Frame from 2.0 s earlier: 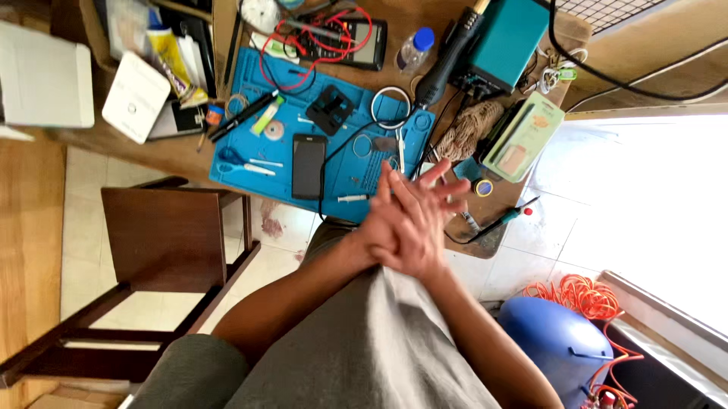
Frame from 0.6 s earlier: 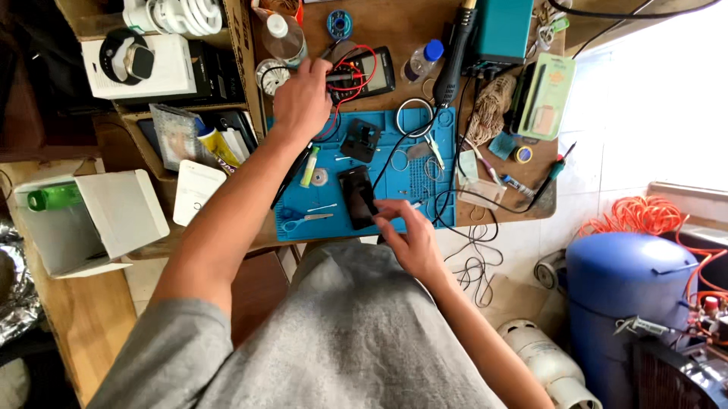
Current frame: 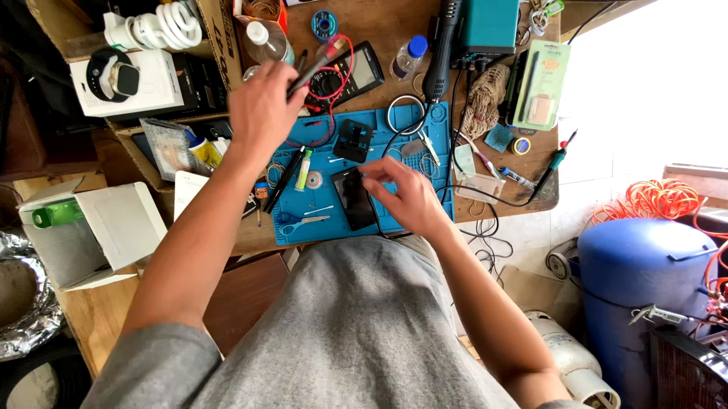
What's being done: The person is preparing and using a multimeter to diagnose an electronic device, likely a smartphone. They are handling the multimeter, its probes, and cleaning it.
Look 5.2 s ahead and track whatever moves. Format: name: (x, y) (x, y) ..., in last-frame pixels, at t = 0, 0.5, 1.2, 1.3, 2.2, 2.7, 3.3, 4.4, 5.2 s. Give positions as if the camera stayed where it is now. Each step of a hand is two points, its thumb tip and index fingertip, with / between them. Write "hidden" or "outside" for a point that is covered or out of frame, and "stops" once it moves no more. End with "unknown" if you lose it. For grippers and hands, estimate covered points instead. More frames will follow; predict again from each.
black digital multimeter: (345, 77) (345, 77) (345, 77) (352, 71) (339, 83) (286, 106) (243, 92) (219, 143) (211, 98)
red and black test leads: (322, 74) (360, 145) (401, 178) (407, 180) (424, 147) (392, 145) (375, 135) (380, 158) (383, 146)
left hand: (308, 87)/(294, 82) (365, 206)/(352, 197) (335, 94)/(331, 75) (349, 95)/(337, 52) (374, 109)/(314, 52) (299, 108)/(269, 85) (264, 94)/(207, 85) (264, 137)/(177, 138) (252, 105)/(165, 99)
right hand: (366, 182)/(361, 173) (342, 166)/(328, 171) (423, 162)/(434, 198) (436, 172)/(439, 215) (402, 164)/(398, 152) (374, 171)/(377, 138) (348, 163)/(365, 148) (360, 175)/(365, 173) (365, 154)/(382, 127)

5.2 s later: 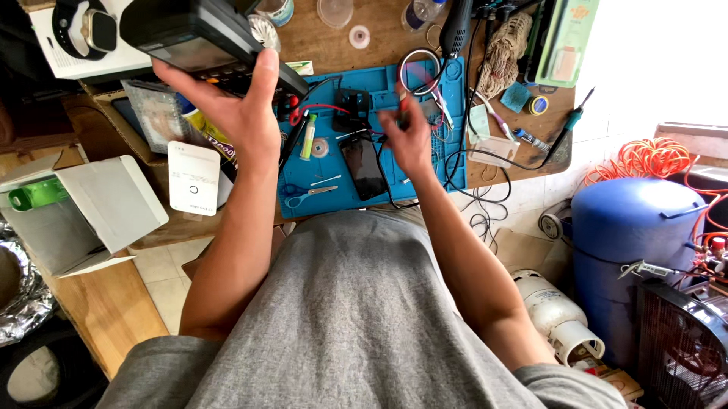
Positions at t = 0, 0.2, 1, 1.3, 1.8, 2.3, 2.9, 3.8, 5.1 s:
black digital multimeter: (210, 48) (202, 57) (171, 63) (156, 87) (200, 123) (280, 199) (287, 192) (331, 136) (371, 130)
red and black test leads: (400, 105) (409, 96) (388, 91) (408, 91) (399, 97) (387, 126) (353, 114) (414, 142) (427, 156)
black folding phone stand: (351, 109) (351, 109) (355, 97) (385, 86) (374, 91) (355, 45) (311, 30) (319, 37) (319, 37)
left hand: (264, 55)/(156, 49) (256, 63)/(147, 50) (231, 67)/(114, 68) (173, 101)/(132, 39) (159, 156)/(208, 32) (258, 205)/(308, 176) (285, 207)/(308, 167) (350, 141)/(284, 99) (354, 147)/(347, 103)
right hand: (382, 114)/(398, 83) (391, 100)/(398, 102) (375, 84)/(374, 88) (410, 72)/(410, 87) (385, 69)/(414, 85) (373, 36)/(381, 43) (324, 31)/(331, 19) (439, 137)/(455, 113) (423, 180)/(418, 167)

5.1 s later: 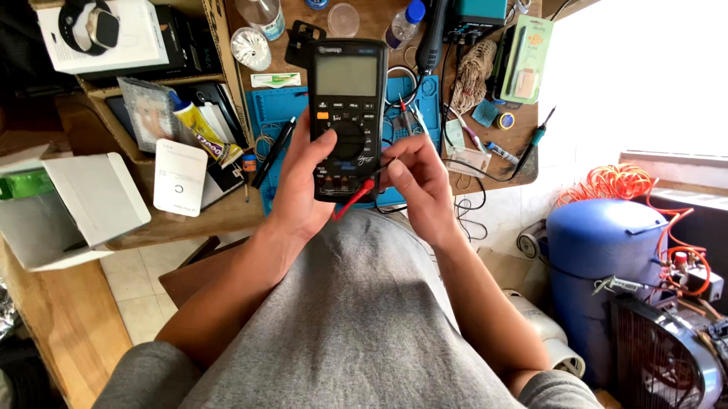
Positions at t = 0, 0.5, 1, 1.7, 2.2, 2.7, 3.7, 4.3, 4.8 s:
black digital multimeter: (347, 119) (357, 97) (346, 95) (342, 103) (346, 115) (338, 117) (325, 118) (318, 87) (322, 88)
red and black test leads: (396, 142) (393, 148) (396, 141) (388, 140) (383, 148) (372, 148) (372, 148) (374, 119) (374, 119)
left hand: (331, 133)/(326, 96) (329, 110)/(312, 54) (318, 100)/(311, 62) (314, 104)/(320, 72) (344, 132)/(323, 82) (339, 132)/(317, 83) (333, 130)/(308, 87) (290, 94)/(263, 45) (331, 128)/(279, 69)
right hand: (392, 163)/(389, 153) (387, 132)/(397, 121) (403, 146)/(411, 137) (374, 167)/(380, 148) (365, 168)/(379, 158) (359, 157)/(384, 162) (385, 153)/(381, 147) (346, 164)/(362, 152) (343, 155)/(363, 160)

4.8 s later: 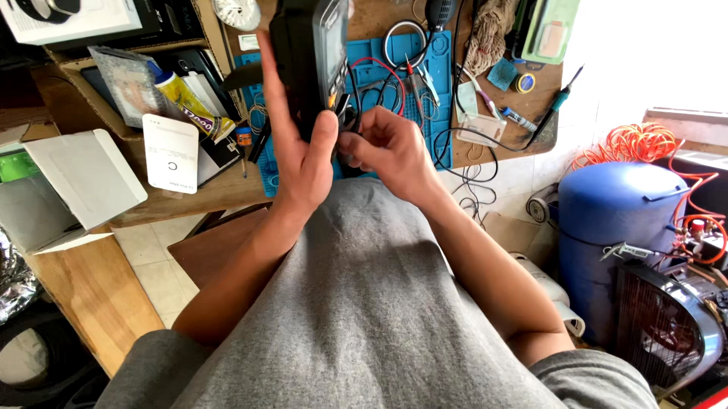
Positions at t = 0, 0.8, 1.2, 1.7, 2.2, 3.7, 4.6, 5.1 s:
black digital multimeter: (313, 66) (278, 72) (270, 74) (277, 82) (319, 97) (334, 98) (365, 125) (362, 136)
red and black test leads: (375, 97) (372, 104) (377, 105) (375, 105) (404, 96) stops
left hand: (324, 116)/(261, 42) (291, 97)/(222, 36) (276, 97)/(222, 43) (256, 95)/(271, 56) (287, 104)/(291, 67) (294, 109)/(309, 72) (347, 151)/(347, 146) (361, 122)/(335, 114)
right hand: (342, 139)/(364, 143) (381, 132)/(382, 136) (399, 157)/(388, 155) (388, 129)/(392, 130) (340, 136)/(355, 66) (372, 120)/(360, 99) (424, 159)/(338, 160) (398, 144)/(395, 133)

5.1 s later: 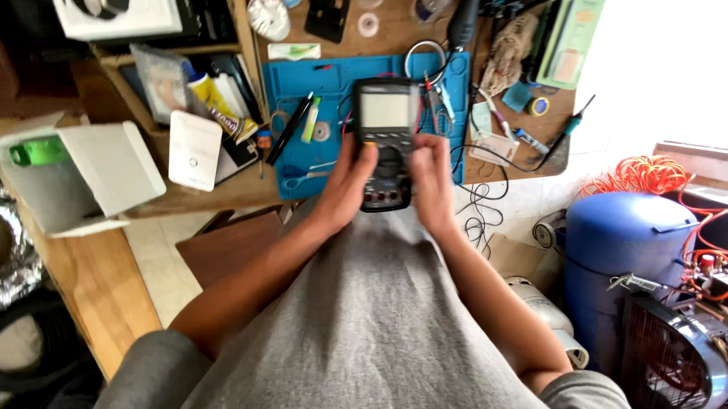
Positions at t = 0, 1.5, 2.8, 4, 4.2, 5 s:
black digital multimeter: (384, 144) (382, 165) (411, 150) (403, 152) (394, 179) (381, 161)
beige bundle of cotton strings: (507, 55) (507, 55) (564, 141) (571, 81) (570, 84) (520, 84)
left hand: (389, 129)/(360, 122) (354, 143)/(400, 150) (378, 128)/(427, 128) (383, 203)/(394, 117) (361, 163)/(421, 163) (345, 123)/(413, 137)
right hand: (418, 155)/(416, 145) (503, 89)/(496, 96) (603, 132)/(554, 96) (531, 61)/(555, 50) (568, 92)/(568, 45) (542, 75)/(516, 51)

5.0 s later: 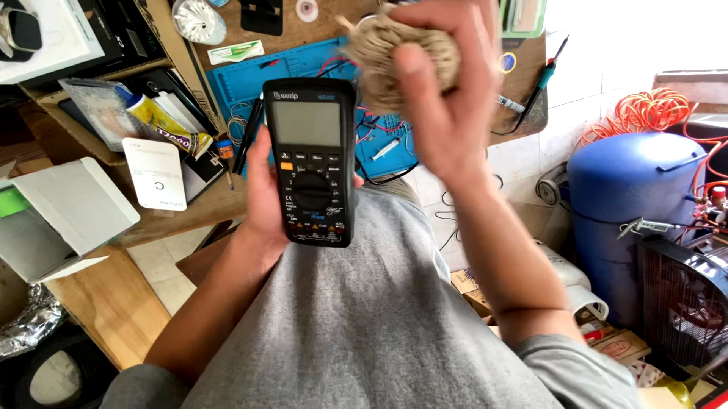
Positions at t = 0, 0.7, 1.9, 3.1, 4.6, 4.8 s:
black digital multimeter: (314, 161) (316, 121) (256, 113) (265, 94) (284, 131) (269, 138)
beige bundle of cotton strings: (398, 62) (368, 119) (322, 171) (380, 150) (287, 159) (335, 154)
left hand: (264, 129)/(344, 129) (263, 87)/(337, 84) (255, 98)/(231, 81) (206, 75)/(290, 41) (228, 118)/(299, 115) (206, 121)/(300, 85)
right hand: (408, 50)/(397, 24) (355, 140)/(360, 116) (308, 186)/(310, 165) (381, 169)/(392, 173) (293, 144)/(293, 143) (323, 153)/(324, 140)

